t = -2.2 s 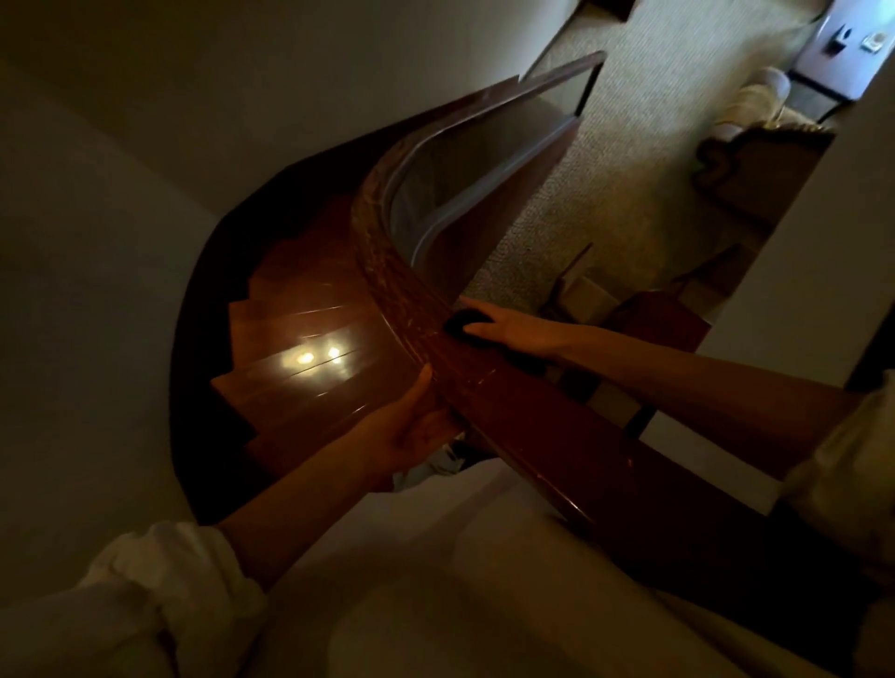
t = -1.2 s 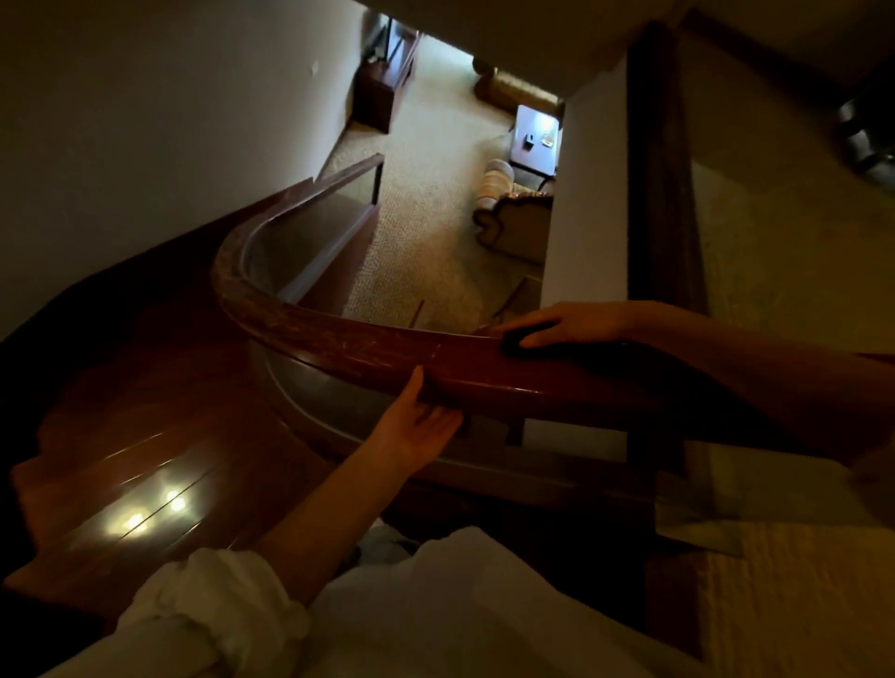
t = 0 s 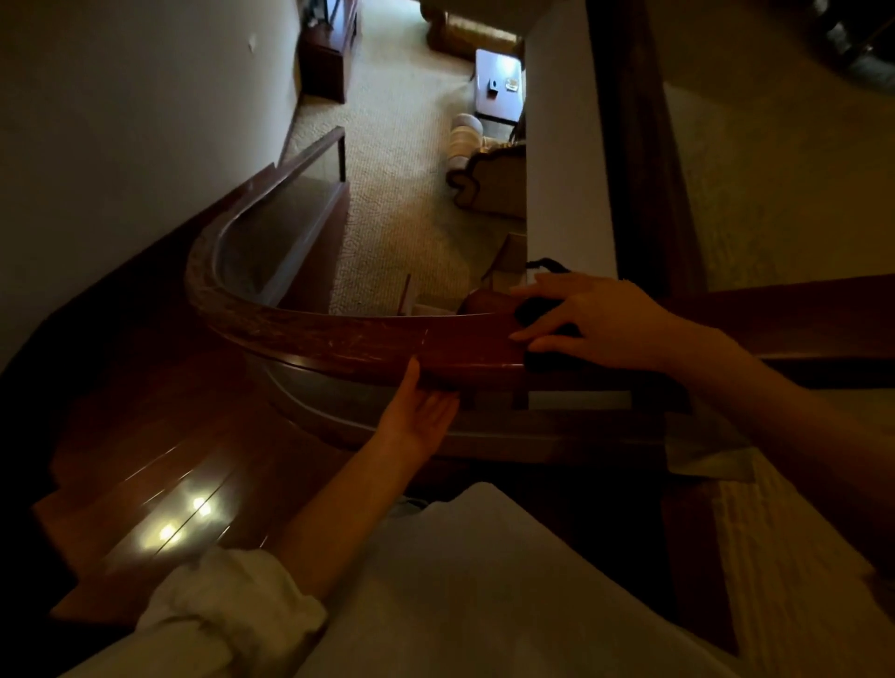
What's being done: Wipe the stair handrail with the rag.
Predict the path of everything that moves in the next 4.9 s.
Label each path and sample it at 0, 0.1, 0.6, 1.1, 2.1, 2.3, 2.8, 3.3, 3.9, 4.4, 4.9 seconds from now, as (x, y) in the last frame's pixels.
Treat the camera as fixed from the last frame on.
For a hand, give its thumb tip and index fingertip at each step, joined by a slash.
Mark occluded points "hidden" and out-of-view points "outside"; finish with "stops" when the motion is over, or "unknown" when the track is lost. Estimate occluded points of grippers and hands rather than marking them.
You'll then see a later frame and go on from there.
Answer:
small black rag: (551, 319) (550, 326) (432, 341) (420, 348) (428, 348) (388, 348) (437, 358) (466, 358) (443, 354) (599, 358) (546, 354)
left hand: (423, 358)/(444, 370) (421, 360)/(443, 372) (397, 367)/(442, 366) (364, 386)/(419, 379) (348, 386)/(409, 388) (349, 392)/(410, 386) (382, 398)/(390, 395) (391, 405)/(393, 382) (443, 373)/(420, 316) (576, 390)/(582, 341) (546, 392)/(545, 339)
right hand: (529, 347)/(503, 330) (538, 363)/(497, 298) (414, 383)/(398, 310) (408, 378)/(392, 303) (415, 374)/(397, 313) (379, 369)/(361, 324) (444, 393)/(420, 332) (479, 410)/(448, 350) (489, 379)/(482, 283) (627, 287)/(623, 283) (644, 285)/(646, 321)

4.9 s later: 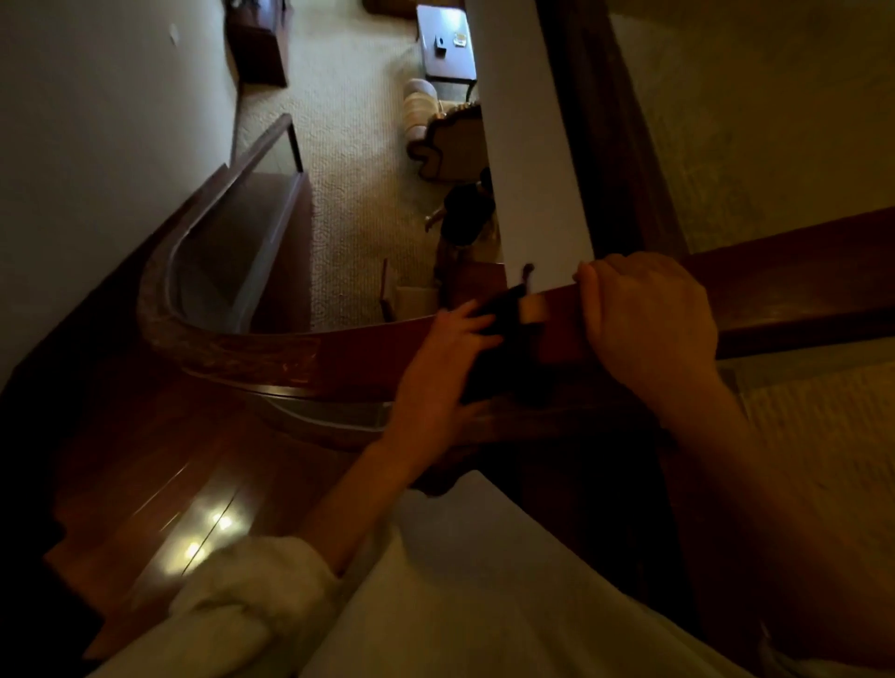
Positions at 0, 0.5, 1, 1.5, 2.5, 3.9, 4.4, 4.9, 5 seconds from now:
small black rag: (503, 350) (453, 362) (406, 368) (405, 362) (375, 371) (353, 383) (298, 386) (316, 387) (357, 380)
left hand: (510, 389)/(500, 334) (473, 388)/(454, 337) (421, 379)/(402, 341) (420, 380)/(400, 344) (390, 385)/(371, 353) (360, 402)/(358, 354) (308, 398)/(302, 354) (327, 400)/(319, 354) (364, 398)/(356, 352)
right hand: (595, 261)/(604, 300) (599, 255)/(607, 304) (598, 257)/(604, 305) (601, 256)/(609, 310) (412, 303)/(441, 322) (378, 343)/(388, 340) (378, 347)/(387, 341) (377, 339)/(386, 336) (378, 339)/(387, 337)

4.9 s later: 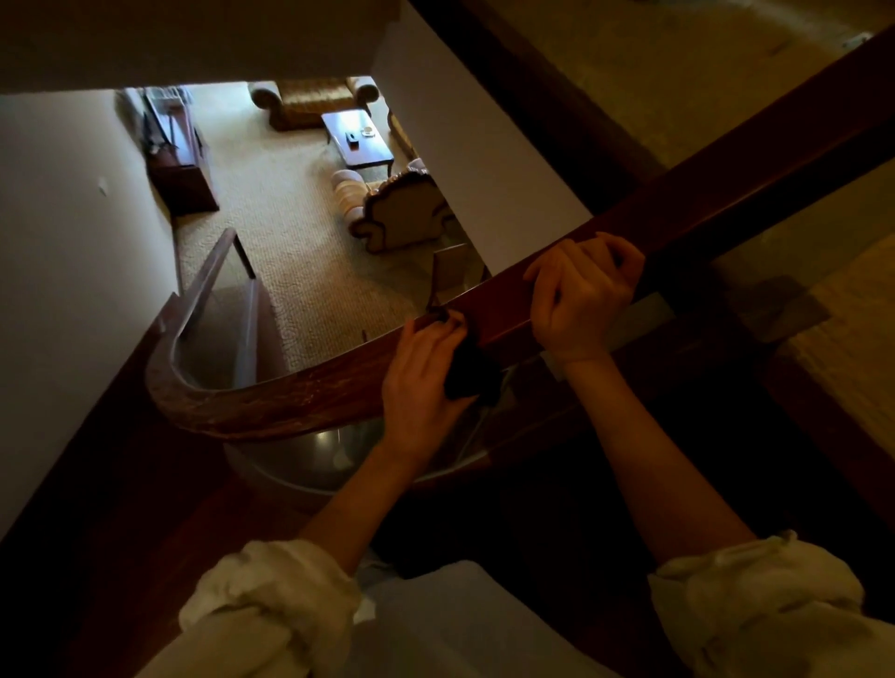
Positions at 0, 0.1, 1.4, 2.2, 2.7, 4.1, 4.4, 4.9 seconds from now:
small black rag: (467, 363) (524, 330) (492, 336) (418, 356) (466, 309) (430, 329) (462, 323) (424, 357)
left hand: (484, 376)/(461, 323) (540, 346)/(513, 298) (503, 306)/(493, 286) (419, 314)/(423, 319) (492, 266)/(486, 302) (434, 283)/(429, 305) (469, 312)/(477, 280) (422, 321)/(428, 309)
right hand: (566, 246)/(543, 267) (567, 246)/(545, 267) (568, 250)/(547, 272) (574, 244)/(545, 273) (506, 234)/(504, 273) (495, 213)/(498, 242) (502, 229)/(497, 243) (513, 223)/(497, 236)

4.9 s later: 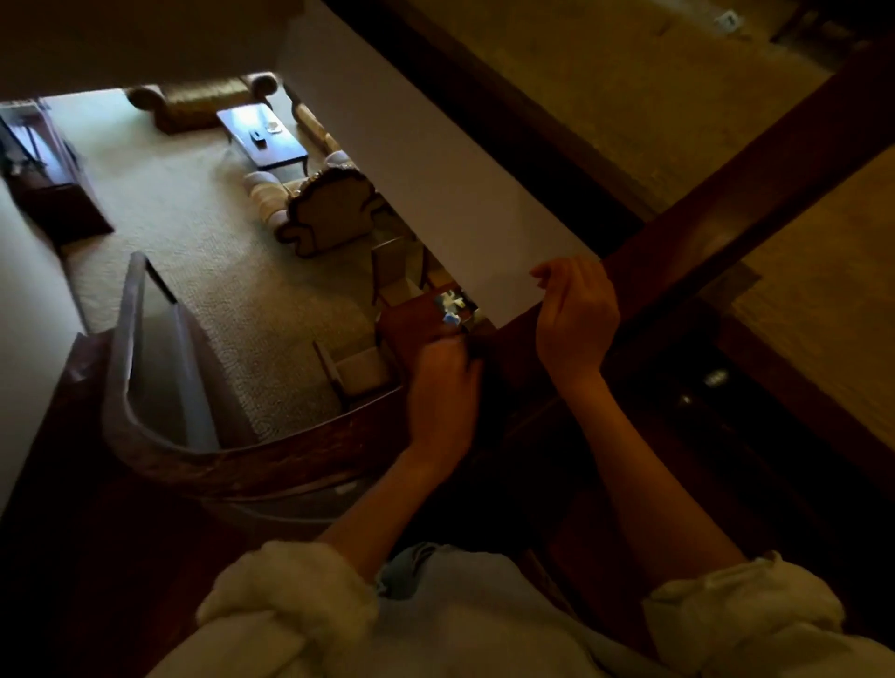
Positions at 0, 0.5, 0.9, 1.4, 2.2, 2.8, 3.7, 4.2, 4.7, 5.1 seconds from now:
small black rag: (478, 391) (446, 404) (473, 402) (410, 425) (393, 433) (392, 445) (375, 463) (401, 448) (446, 422) (408, 442)
left hand: (472, 359)/(470, 345) (434, 382)/(427, 376) (468, 388)/(460, 364) (424, 410)/(439, 376) (402, 448)/(394, 388) (392, 472)/(388, 415) (382, 484)/(370, 436) (405, 476)/(392, 422) (465, 438)/(447, 396) (424, 471)/(398, 415)
right hand: (562, 265)/(539, 274) (570, 265)/(541, 280) (566, 267)/(541, 284) (427, 348)/(432, 363) (456, 328)/(454, 349) (446, 338)/(451, 365) (453, 340)/(448, 366) (449, 345)/(441, 368) (454, 331)/(439, 359) (443, 343)/(447, 369)

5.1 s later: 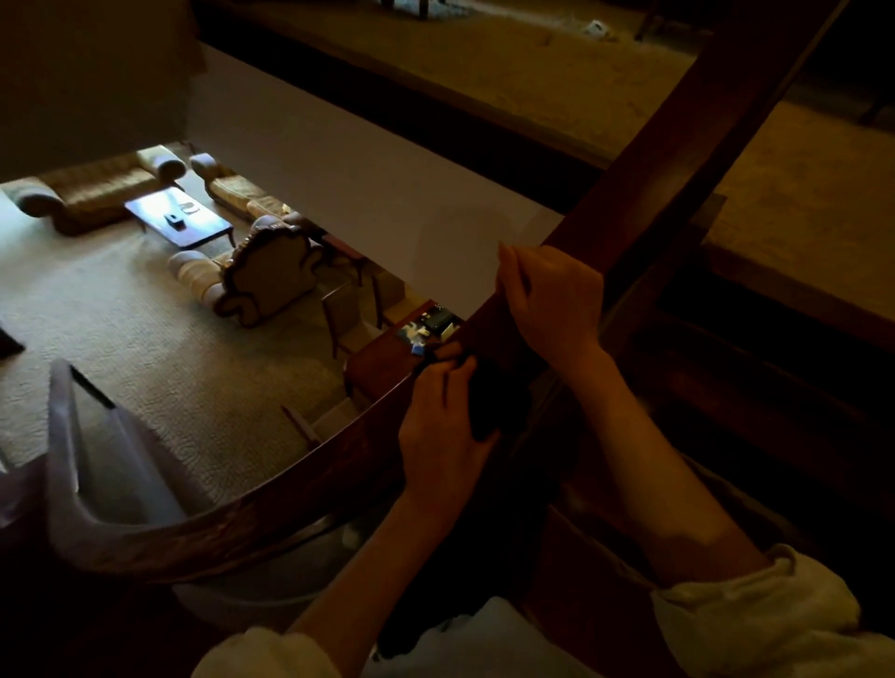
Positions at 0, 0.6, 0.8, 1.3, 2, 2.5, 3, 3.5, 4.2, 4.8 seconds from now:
small black rag: (484, 391) (424, 452) (437, 438) (500, 385) (402, 434) (405, 406) (430, 383) (415, 399) (430, 396) (440, 395)
left hand: (509, 425)/(467, 357) (443, 475)/(408, 416) (453, 464)/(416, 403) (523, 396)/(485, 342) (417, 448)/(387, 388) (405, 382)/(419, 382) (432, 348)/(432, 341) (409, 361)/(421, 366) (416, 359)/(422, 355) (438, 388)/(435, 353)
right hand: (510, 241)/(513, 284) (511, 242)/(516, 289) (511, 237)/(517, 287) (510, 243)/(515, 288) (448, 304)/(462, 338) (459, 299)/(472, 333) (461, 296)/(473, 323) (461, 299)/(468, 323) stops

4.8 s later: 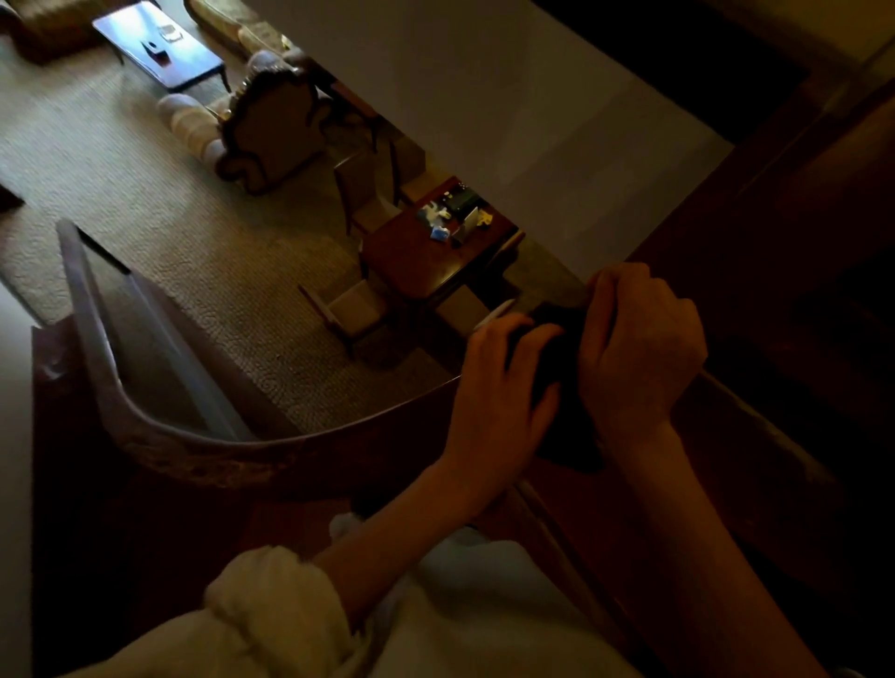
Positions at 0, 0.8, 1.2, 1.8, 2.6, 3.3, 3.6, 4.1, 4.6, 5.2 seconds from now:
small black rag: (554, 384) (528, 413) (542, 393) (551, 388) (460, 449) (440, 446) (561, 383) (504, 414) (412, 461) (424, 473)
left hand: (552, 376)/(551, 329) (507, 399)/(494, 348) (546, 396)/(517, 329) (579, 410)/(534, 336) (479, 465)/(463, 423) (456, 463)/(437, 427) (585, 401)/(553, 343) (523, 439)/(495, 388) (437, 478)/(410, 434) (444, 485)/(418, 442)
right hand: (619, 270)/(603, 288) (627, 268)/(608, 282) (606, 273)/(596, 284) (605, 279)/(588, 295) (609, 278)/(587, 287) (605, 271)/(585, 277) (620, 279)/(594, 283) (617, 277)/(595, 282) (607, 282)/(586, 290) (503, 413)/(485, 393)

